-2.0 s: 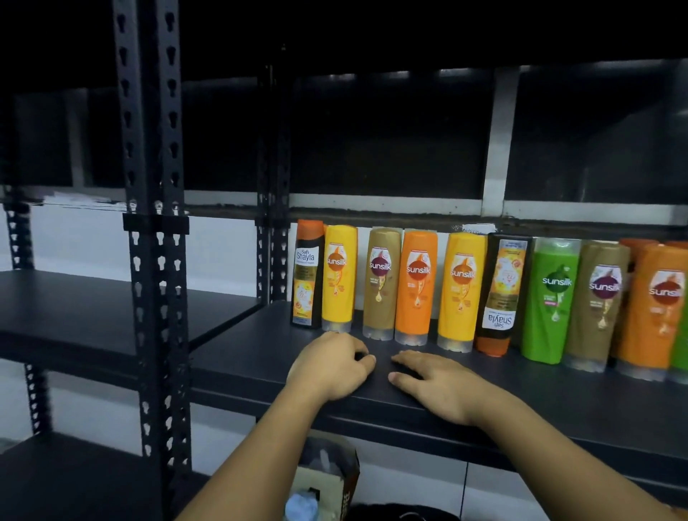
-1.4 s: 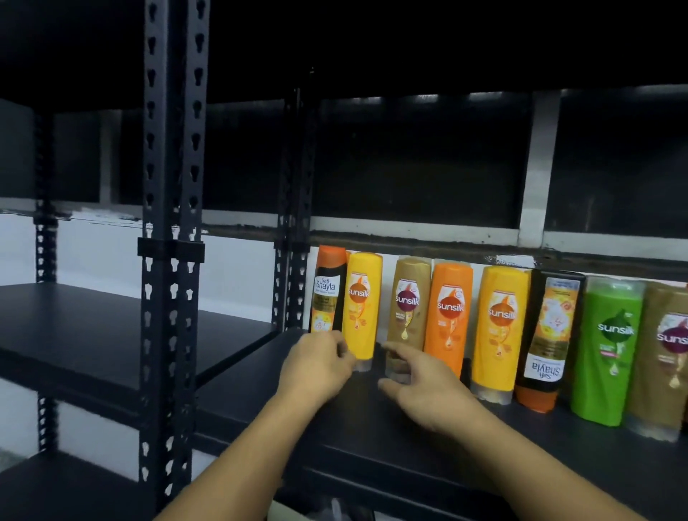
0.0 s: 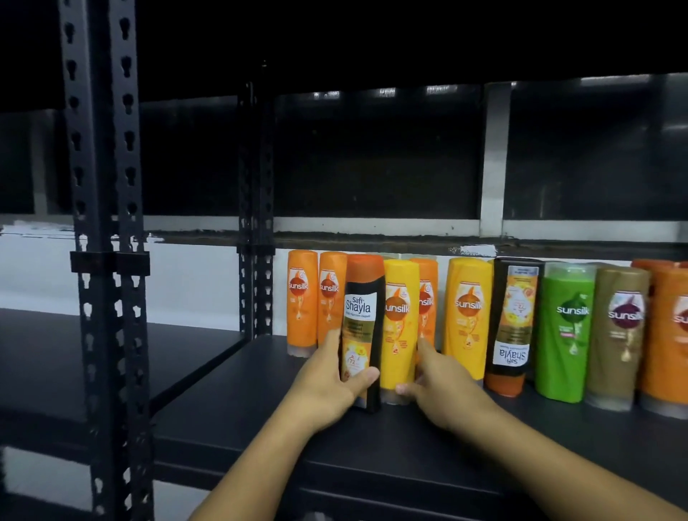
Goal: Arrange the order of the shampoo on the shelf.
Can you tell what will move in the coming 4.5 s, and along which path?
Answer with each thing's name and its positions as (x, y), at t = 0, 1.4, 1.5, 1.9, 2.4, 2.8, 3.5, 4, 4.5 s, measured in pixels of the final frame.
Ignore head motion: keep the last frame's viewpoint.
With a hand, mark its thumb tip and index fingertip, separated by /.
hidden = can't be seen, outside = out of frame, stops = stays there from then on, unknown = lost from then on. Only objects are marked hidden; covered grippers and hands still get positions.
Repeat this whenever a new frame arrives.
black Shayla bottle with orange cap: (362, 331) (382, 332) (391, 332) (405, 327) stops
yellow Sunsilk bottle: (399, 331) (436, 327) stops
orange Sunsilk bottle: (427, 304) (465, 349) (465, 348) (451, 350) (353, 343) (297, 314) (298, 308) stops
left hand: (374, 369)/(359, 329) (396, 378)/(381, 335) (407, 377)/(393, 336) (398, 345)/(383, 334) (358, 368)/(344, 337) (302, 336)/(285, 316) (303, 333)/(287, 313) (368, 406)/(358, 378) (574, 450)/(555, 421)
right hand: (394, 387)/(406, 352) (452, 361)/(462, 308) (455, 390)/(460, 345) (459, 424)/(457, 384) (359, 421)/(359, 393) (352, 434)/(345, 402) (356, 432)/(350, 405) (388, 430)/(383, 417) (600, 460)/(580, 427)

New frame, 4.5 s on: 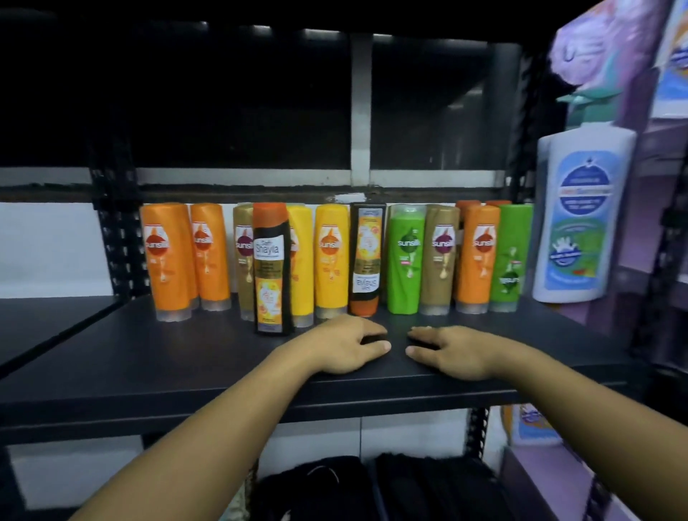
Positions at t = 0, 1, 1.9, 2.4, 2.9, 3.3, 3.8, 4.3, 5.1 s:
orange Sunsilk bottle: (477, 259) (479, 259) (450, 276) (408, 278) (227, 282) (205, 265) stops
left hand: (391, 343)/(387, 327) (447, 341)/(434, 322) (447, 325)/(422, 289) (430, 315)/(403, 268) (246, 319)/(217, 272) (222, 297)/(193, 269) (223, 292)/(183, 263) (231, 260)/(212, 249) (276, 262)/(236, 230)
right hand: (406, 346)/(404, 328) (481, 237)/(479, 194) (447, 238)/(457, 216) (418, 333)/(412, 327) (257, 360)/(254, 337) (243, 364)/(241, 340) (242, 364)/(239, 339) (277, 313)/(280, 303) (282, 271)/(296, 248)

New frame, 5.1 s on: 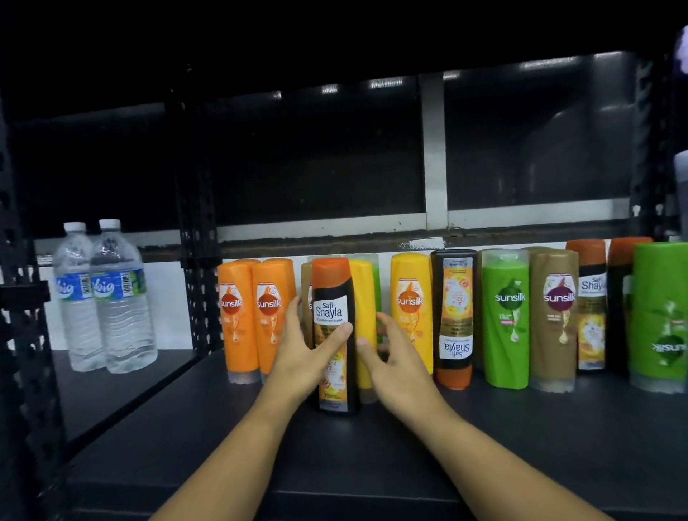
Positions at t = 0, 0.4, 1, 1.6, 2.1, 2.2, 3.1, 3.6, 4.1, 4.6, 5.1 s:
black Shayla bottle with orange cap: (334, 335) (331, 337) (395, 351) (440, 346) stops
yellow Sunsilk bottle: (364, 330) (365, 333) (436, 345) (478, 341) stops
gold Sunsilk bottle: (307, 317) (305, 317) hidden hidden hidden hidden hidden hidden hidden (410, 334) (410, 334)
green Sunsilk bottle: (506, 319) (506, 319) (506, 319) (506, 319) (506, 319) (509, 317) (532, 342) (530, 355) (417, 363) (320, 332) (323, 322)
left hand: (351, 328)/(307, 288) (346, 325)/(321, 291) (428, 360)/(379, 302) (473, 391)/(410, 319) (437, 438)/(407, 402) (436, 438)/(410, 402) (435, 436)/(411, 404) (426, 430)/(403, 405) (359, 372)/(372, 374) (325, 365)/(314, 343) (327, 350)/(315, 328)
right hand: (358, 336)/(372, 307) (348, 340)/(369, 308) (420, 366)/(434, 323) (472, 384)/(471, 342) (519, 302)/(516, 253) (508, 294)/(502, 240) (524, 298)/(511, 232) (536, 452)/(523, 406) (414, 470)/(411, 421) (313, 437)/(330, 389) (311, 444)/(328, 400)

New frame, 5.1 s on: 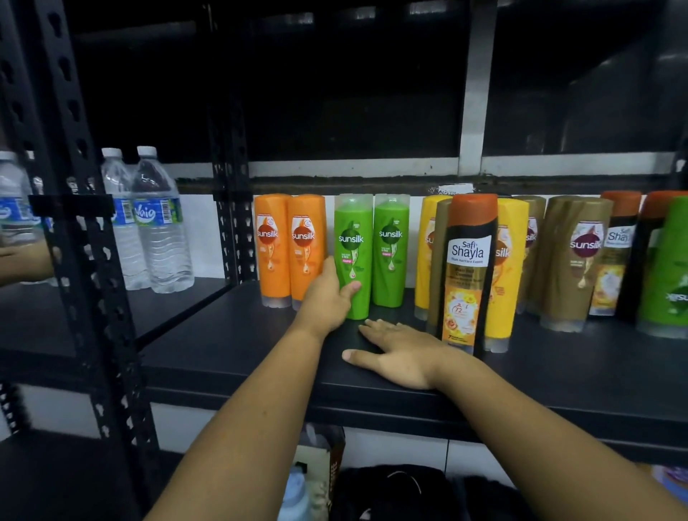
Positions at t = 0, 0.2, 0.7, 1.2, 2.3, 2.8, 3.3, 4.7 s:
green Sunsilk bottle: (668, 269) (668, 269) (668, 269) (668, 269) (668, 269) (668, 269) (683, 265) (468, 294)
left hand: (357, 280)/(345, 261) (358, 294)/(345, 260) (358, 294)/(343, 258) (358, 294)/(343, 267) (588, 402)/(577, 380) (668, 370)/(628, 343) (664, 366)/(635, 342) (482, 385)/(470, 329)
right hand: (345, 352)/(357, 323) (344, 353)/(357, 324) (345, 353)/(357, 325) (345, 352)/(358, 326) (630, 384)/(608, 359) outside (655, 311)/outside (477, 373)/(478, 351)

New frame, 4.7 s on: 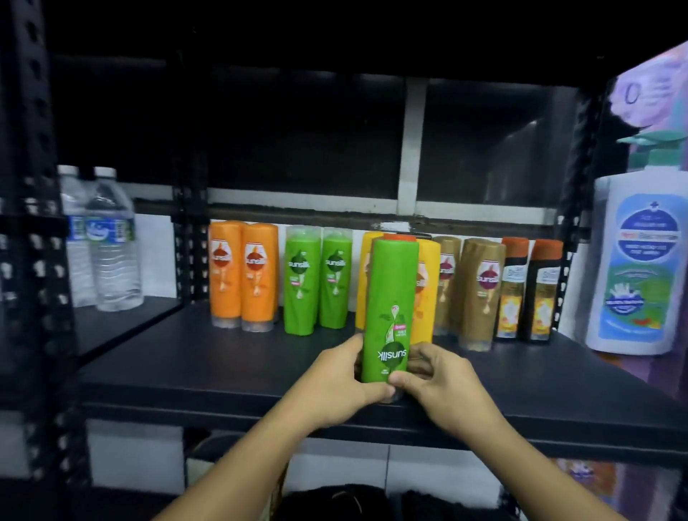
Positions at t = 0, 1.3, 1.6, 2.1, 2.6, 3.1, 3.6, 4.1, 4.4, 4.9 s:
green Sunsilk bottle: (389, 317) (267, 291) (286, 293) (312, 302) (329, 295) (333, 284) stops
left hand: (395, 392)/(390, 346) (255, 284)/(220, 243) (293, 257)/(264, 221) (317, 299)/(307, 272) (306, 342)/(296, 319) (302, 346)/(289, 345) (305, 343)/(295, 313) (304, 343)/(296, 321) (308, 348)/(307, 327) (359, 345)/(355, 326)
right hand: (395, 384)/(397, 365) (296, 365)/(315, 353) (293, 368)/(316, 351) (299, 354)/(325, 313) (317, 341)/(337, 328) (326, 326)/(348, 305) (329, 326)/(349, 303) (325, 335)/(355, 300) (323, 362)/(331, 335) (400, 359)/(396, 353)

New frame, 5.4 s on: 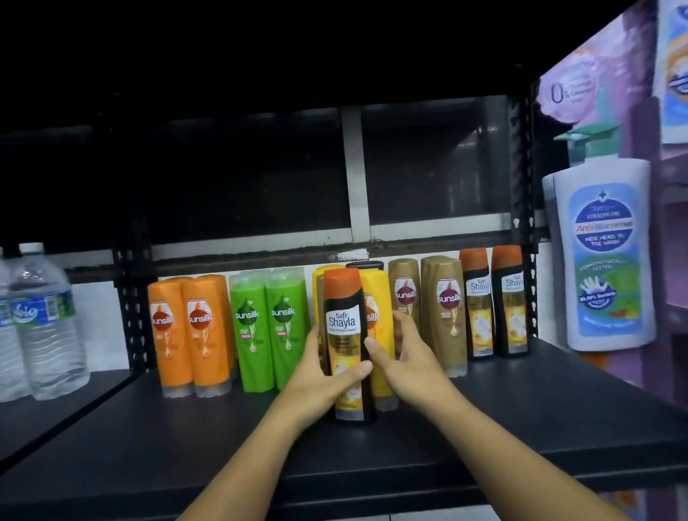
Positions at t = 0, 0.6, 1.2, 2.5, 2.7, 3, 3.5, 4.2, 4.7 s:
black Shayla bottle with orange cap: (347, 345) (345, 347) (335, 348) (468, 350) (500, 341) (507, 339) (510, 338) stops
gold Sunsilk bottle: (321, 322) (321, 321) hidden hidden hidden hidden (481, 313) (483, 332) (483, 332)
black Shayla bottle with orange cap: hidden (365, 266) (391, 308) (517, 331) (540, 329) (547, 328) (551, 325) stops
left hand: (370, 369)/(336, 321) (365, 366)/(331, 320) (358, 365)/(325, 322) (507, 379)/(455, 324) (542, 371)/(482, 317) (551, 373)/(490, 320) (547, 377)/(500, 331) (371, 436)/(371, 412) (340, 372)/(329, 356)
right hand: (367, 339)/(382, 311) (381, 312)/(375, 310) (392, 326)/(391, 319) (539, 340)/(534, 326) (564, 340)/(556, 326) (553, 348)/(551, 326) (549, 362)/(569, 327) (389, 411)/(404, 378) (358, 377)/(387, 348)

